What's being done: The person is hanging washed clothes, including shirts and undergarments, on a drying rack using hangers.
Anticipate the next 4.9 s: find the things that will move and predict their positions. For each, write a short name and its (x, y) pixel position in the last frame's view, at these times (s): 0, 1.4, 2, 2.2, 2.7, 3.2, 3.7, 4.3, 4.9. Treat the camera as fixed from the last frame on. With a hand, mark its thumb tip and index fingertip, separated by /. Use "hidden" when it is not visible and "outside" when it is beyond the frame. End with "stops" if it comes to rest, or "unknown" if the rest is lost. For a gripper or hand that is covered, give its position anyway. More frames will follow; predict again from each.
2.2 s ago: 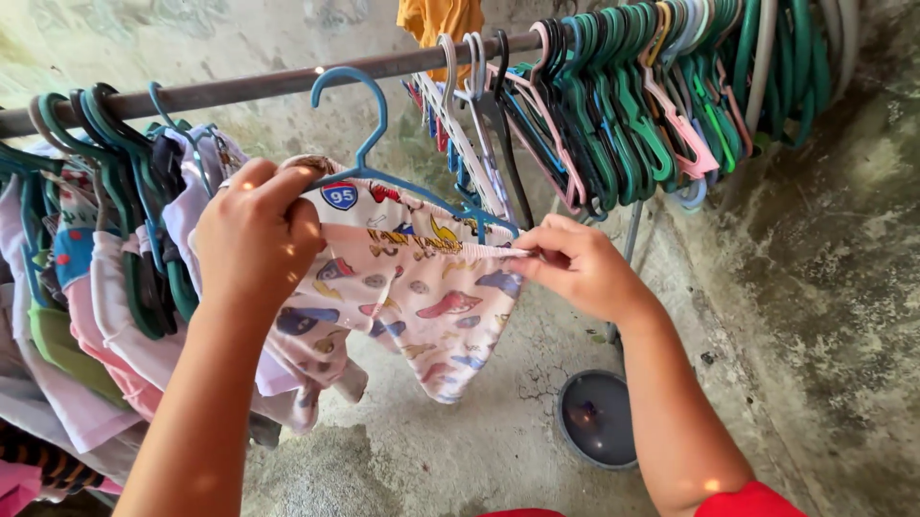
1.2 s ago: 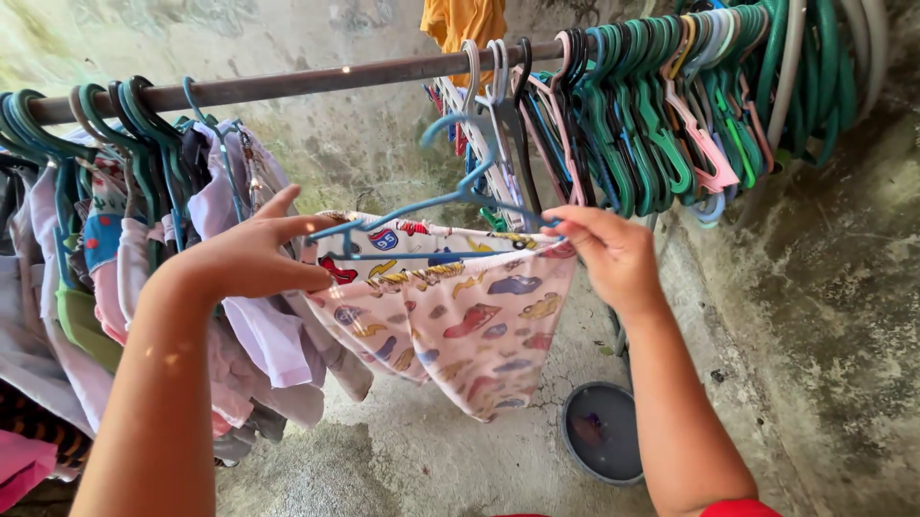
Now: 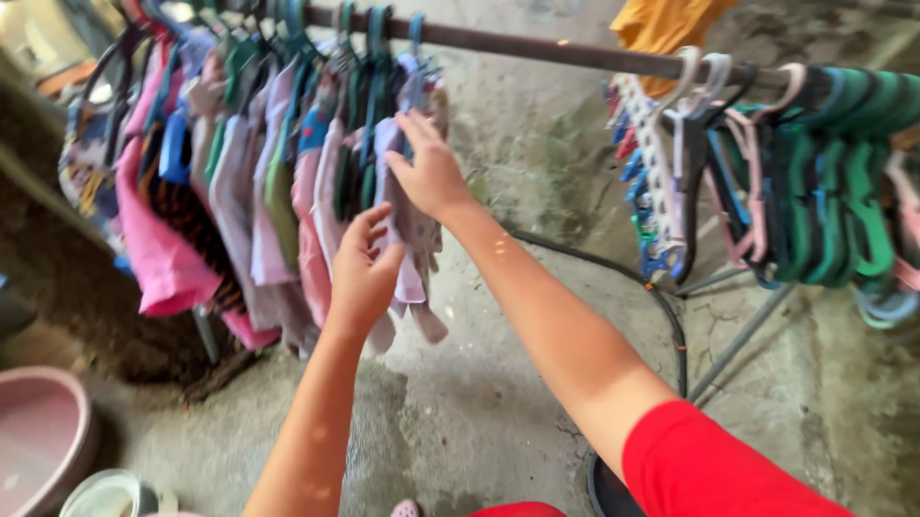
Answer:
left hand: (398, 247)/(389, 209) outside outside outside outside outside outside outside unknown
right hand: (387, 156)/(396, 117) outside outside outside outside outside outside outside outside

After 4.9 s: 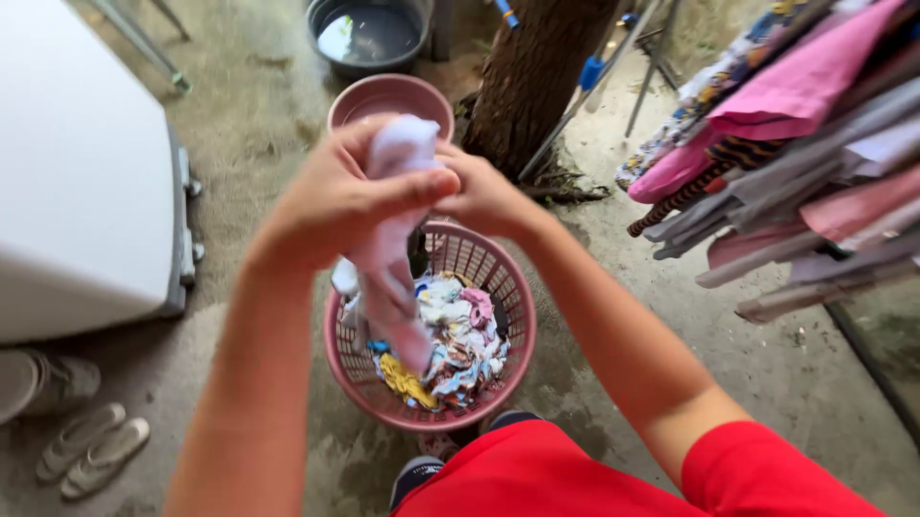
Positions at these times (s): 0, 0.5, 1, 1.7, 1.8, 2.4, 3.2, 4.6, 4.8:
white polo shirt with green trim: (391, 244) (744, 162) outside outside outside outside outside outside outside
left hand: (438, 181)/(438, 165) (542, 59)/(526, 50) outside outside outside outside outside outside outside
right hand: (423, 203)/(405, 171) outside outside outside outside outside outside outside outside

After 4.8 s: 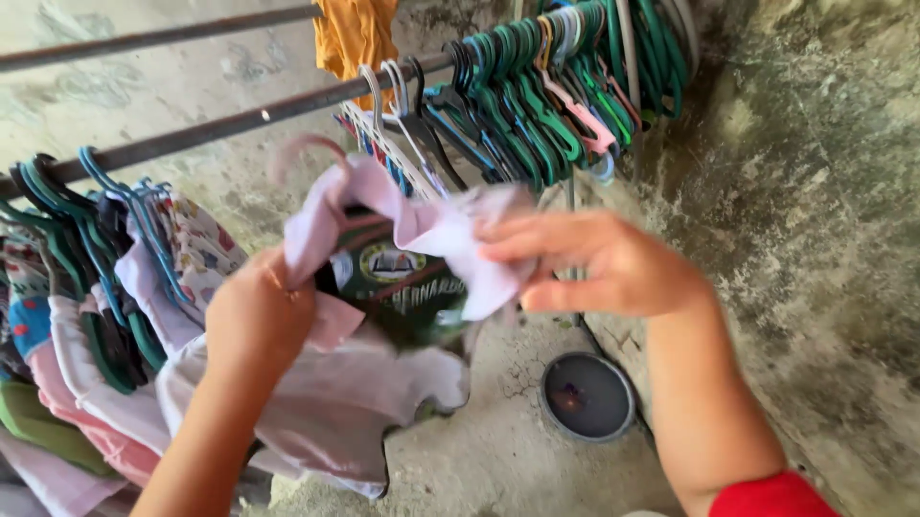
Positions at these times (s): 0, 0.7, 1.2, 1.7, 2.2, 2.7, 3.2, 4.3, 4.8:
white polo shirt with green trim: (352, 345) (454, 314) (451, 342) (421, 315) (375, 297) (257, 333) (196, 452) stops
pink plastic hanger: (352, 208) (540, 145) (460, 182) (426, 237) (297, 155) (198, 187) hidden hidden hidden
left hand: (303, 274)/(302, 253) (280, 321)/(305, 332) (396, 269)/(357, 203) (358, 251)/(345, 234) (334, 307)/(308, 281) (260, 398)/(252, 389) outside outside outside
right hand: (532, 251)/(499, 231) (641, 151)/(634, 136) (556, 209)/(550, 195) (506, 288)/(493, 276) (341, 221)/(343, 221) (186, 271)/(209, 227) outside outside outside

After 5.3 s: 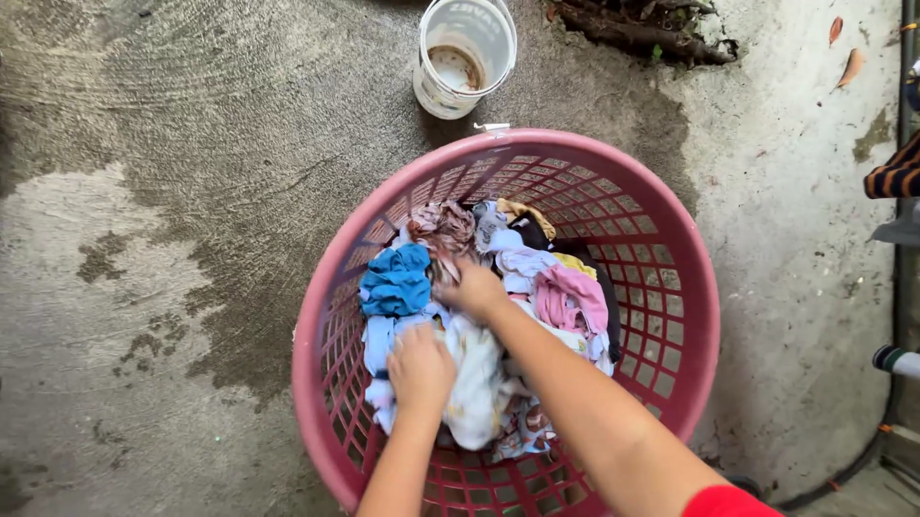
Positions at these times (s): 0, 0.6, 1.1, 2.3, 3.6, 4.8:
pink and rust patterned top: (446, 244) (519, 358) (615, 357) hidden hidden hidden
teal blue garment: (397, 280) (384, 328) (394, 310) (394, 310) hidden hidden
light blue garment with royal blue trim: (382, 352) (389, 390) (387, 362) (387, 362) hidden hidden
off-white printed garment: (471, 381) (475, 430) (465, 384) outside hidden hidden
left hand: (437, 344)/(427, 330) (435, 354)/(420, 359) (455, 329)/(441, 323) unknown
right hand: (436, 292)/(455, 268) (596, 407)/(569, 387) (697, 392)/(694, 339) unknown

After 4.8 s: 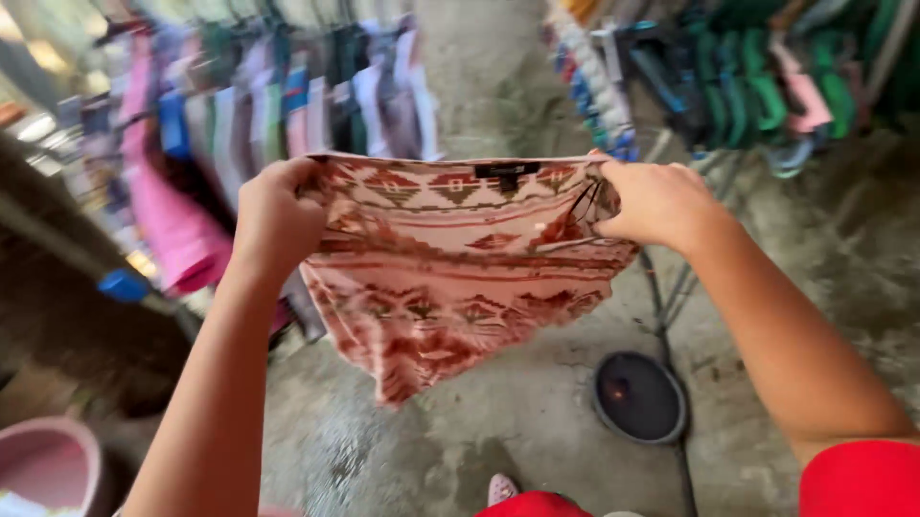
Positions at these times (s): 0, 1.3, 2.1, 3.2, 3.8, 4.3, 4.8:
pink and rust patterned top: (453, 273) (538, 189) (534, 180) (615, 161) (634, 167) (648, 147) (648, 153)
lavender plastic hanger: hidden (624, 22) (634, 91) (624, 12) (657, 3) outside outside
white clip hanger with colorful pegs: (592, 86) (592, 86) (615, 45) outside stops
left hand: (327, 194)/(340, 174) (544, 102)/(551, 68) (566, 96)/(575, 63) (590, 22)/(593, 17) (612, 27)/(620, 15) (584, 25)/(592, 15) (525, 28)/(534, 23)
right hand: (603, 227)/(610, 176) (648, 81)/(654, 66) (697, 198)/(689, 179) (783, 153)/(772, 110) (845, 51)/(841, 53) outside outside

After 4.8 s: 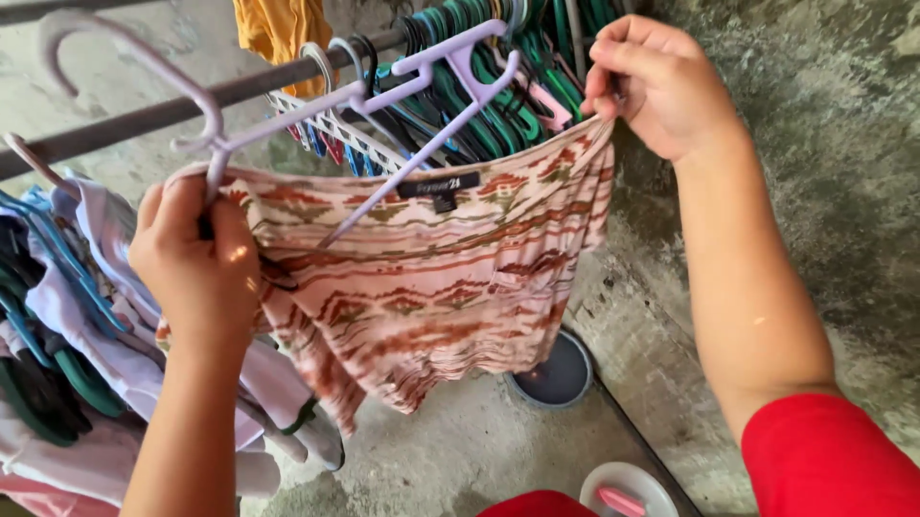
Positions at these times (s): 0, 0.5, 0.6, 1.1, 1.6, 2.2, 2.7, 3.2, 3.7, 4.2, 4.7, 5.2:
pink and rust patterned top: (424, 280) (419, 300) (420, 300) (459, 289) (448, 291) (447, 301) (441, 310) (445, 324) (455, 325) (472, 321) (445, 336) (417, 325)
lavender plastic hanger: (221, 148) (301, 166) (320, 166) (407, 174) (449, 183) (417, 187) (439, 215) (458, 217) (465, 226) (450, 232) (439, 246) (432, 222)
left hand: (216, 207)/(224, 198) (272, 204)/(274, 203) (287, 201)/(289, 189) (370, 207)/(369, 193) (402, 216)/(398, 203) (374, 215)/(380, 197) (396, 241)/(403, 221) (406, 237)/(410, 216) (407, 295)/(386, 293) (372, 207)/(357, 216) (417, 194)/(431, 182) (393, 174)/(388, 157)
right hand: (603, 49)/(599, 56) (579, 39)/(579, 38) (557, 46)/(560, 45) (482, 58)/(484, 52) (500, 96)/(503, 95) (555, 57)/(556, 54) (537, 47)/(526, 36) (449, 191)/(438, 171) (457, 174)/(446, 172) (461, 183)/(452, 173) (451, 197)/(434, 168) (490, 257)/(476, 240)

